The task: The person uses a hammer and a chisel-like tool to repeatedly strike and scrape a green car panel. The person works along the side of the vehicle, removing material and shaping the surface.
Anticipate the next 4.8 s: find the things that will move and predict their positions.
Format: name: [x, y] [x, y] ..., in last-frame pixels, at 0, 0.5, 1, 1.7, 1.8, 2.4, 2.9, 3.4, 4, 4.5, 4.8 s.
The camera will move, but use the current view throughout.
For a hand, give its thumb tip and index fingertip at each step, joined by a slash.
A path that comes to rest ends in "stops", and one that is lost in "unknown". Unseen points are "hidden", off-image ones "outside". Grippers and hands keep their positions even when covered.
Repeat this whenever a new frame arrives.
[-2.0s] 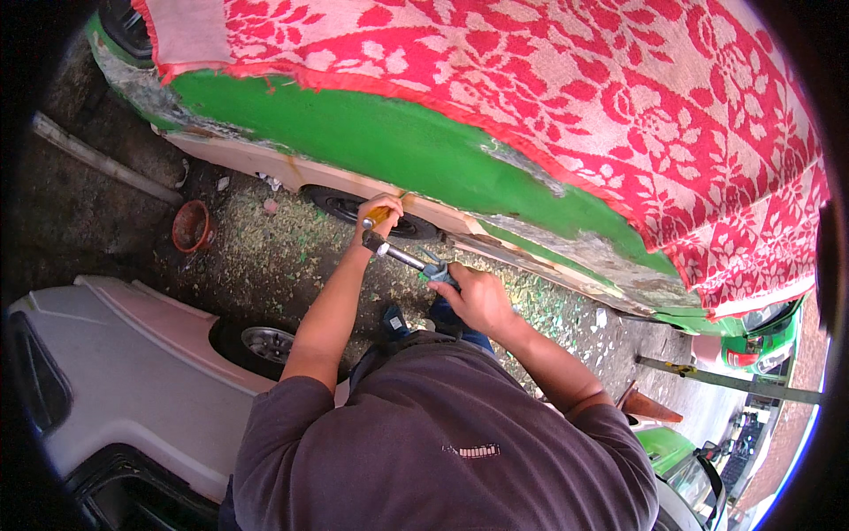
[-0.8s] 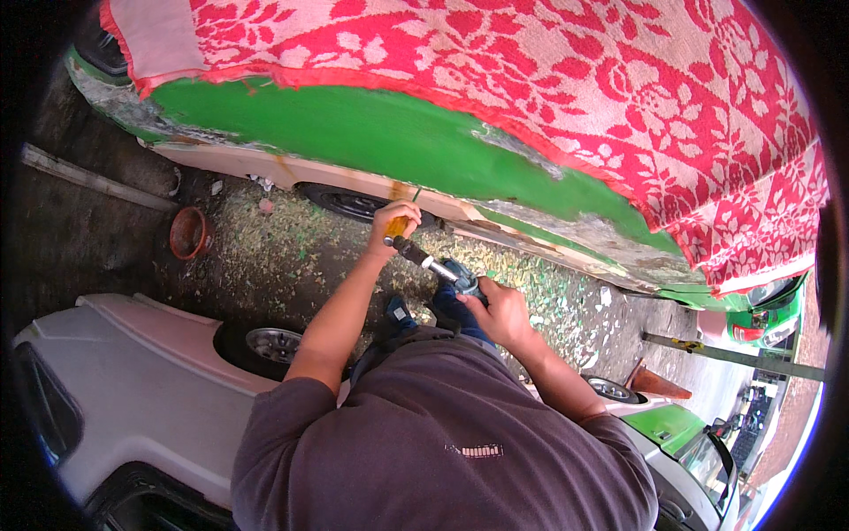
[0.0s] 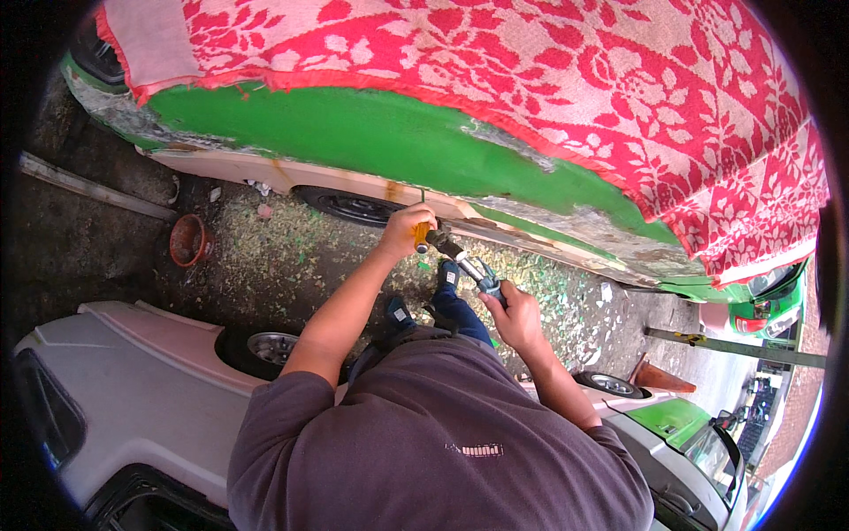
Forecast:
hammer with blue-wrapped handle: [472, 269] [479, 268] [479, 277] [472, 286] [474, 278] [484, 276] [486, 278] [503, 295] [502, 262] [499, 257] [499, 250]
yellow-handled screwdriver: [423, 223] [428, 228] [427, 231] [430, 222] [434, 219] [432, 227] [438, 226] [430, 222] [417, 223] [378, 196] [365, 187]
left hand: [431, 230]/[431, 227] [434, 240]/[436, 229] [433, 238]/[435, 232] [438, 226]/[437, 222] [439, 225]/[441, 222] [442, 234]/[442, 230] [445, 232]/[445, 229] [438, 226]/[439, 223] [427, 224]/[427, 223] [392, 193]/[393, 194] [378, 184]/[376, 182]
right hand: [480, 297]/[501, 300] [487, 293]/[506, 300] [488, 306]/[507, 308] [480, 306]/[495, 299] [481, 304]/[498, 300] [489, 302]/[505, 300] [493, 299]/[510, 299] [496, 310]/[511, 306] [501, 290]/[513, 294] [498, 284]/[511, 289] [500, 278]/[511, 283]

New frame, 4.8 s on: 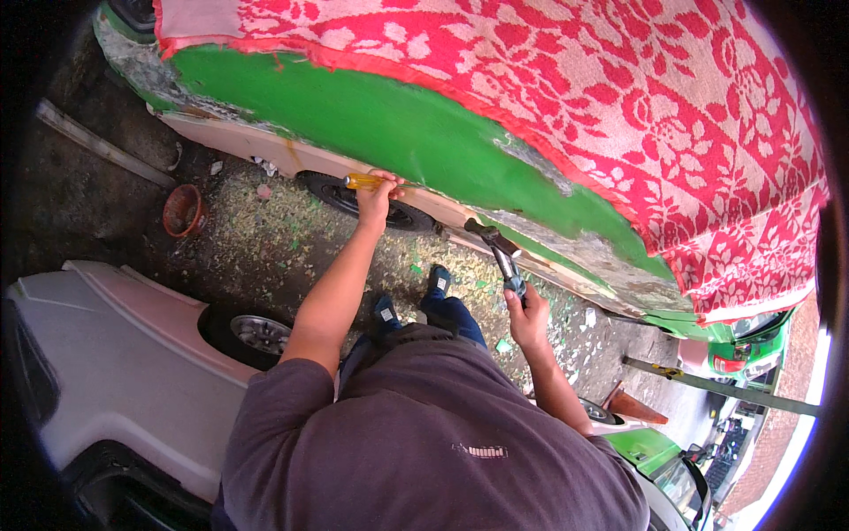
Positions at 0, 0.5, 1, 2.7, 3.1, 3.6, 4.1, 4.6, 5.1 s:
hammer with blue-wrapped handle: [507, 264] [517, 244] [498, 229] [330, 238] [356, 218] [352, 222] [363, 223] [379, 228] [389, 229]
yellow-handled screwdriver: [379, 182] [371, 186] [370, 196] [385, 198] [385, 195] [381, 197] [386, 203] [394, 208] [370, 202]
left hand: [393, 181]/[391, 179] [383, 189]/[380, 184] [382, 203]/[379, 199] [400, 201]/[399, 202] [400, 196]/[399, 198] [395, 201]/[394, 200] [399, 206]/[396, 205] [409, 211]/[407, 212] [386, 204]/[384, 204]
right hand: [504, 291]/[514, 298] [515, 274]/[527, 283] [502, 257]/[518, 262] [368, 267]/[375, 248] [378, 262]/[389, 244] [381, 261]/[389, 244] [391, 262]/[399, 244] [407, 270]/[415, 254] [420, 271]/[425, 252]

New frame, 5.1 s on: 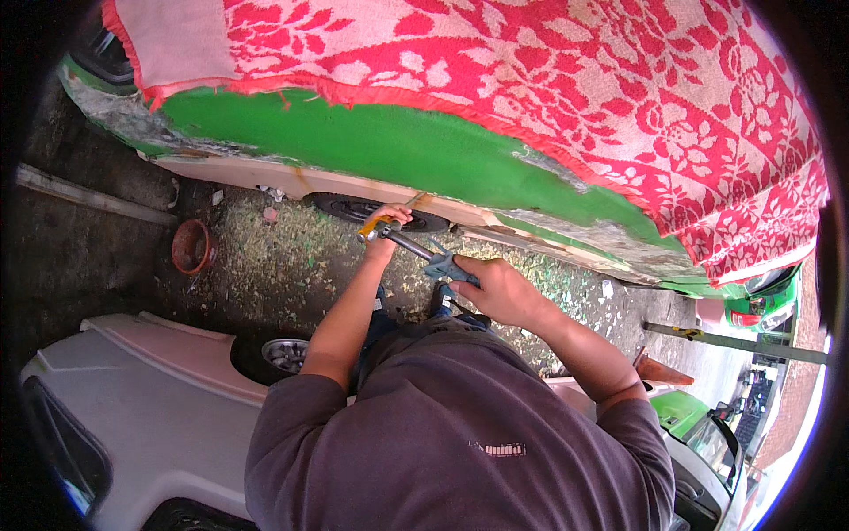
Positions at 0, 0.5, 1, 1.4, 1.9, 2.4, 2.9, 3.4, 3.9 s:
hammer with blue-wrapped handle: [421, 251] [411, 254] [372, 265] [376, 251] [380, 256] [389, 248] [379, 247] [385, 242] [392, 248]
right hand: [457, 288]/[457, 267] [446, 288]/[448, 263] [418, 291]/[420, 274] [412, 282]/[418, 268] [421, 291]/[420, 267] [426, 282]/[428, 260] [411, 275]/[415, 260] [417, 277]/[421, 261] [427, 282]/[432, 267]

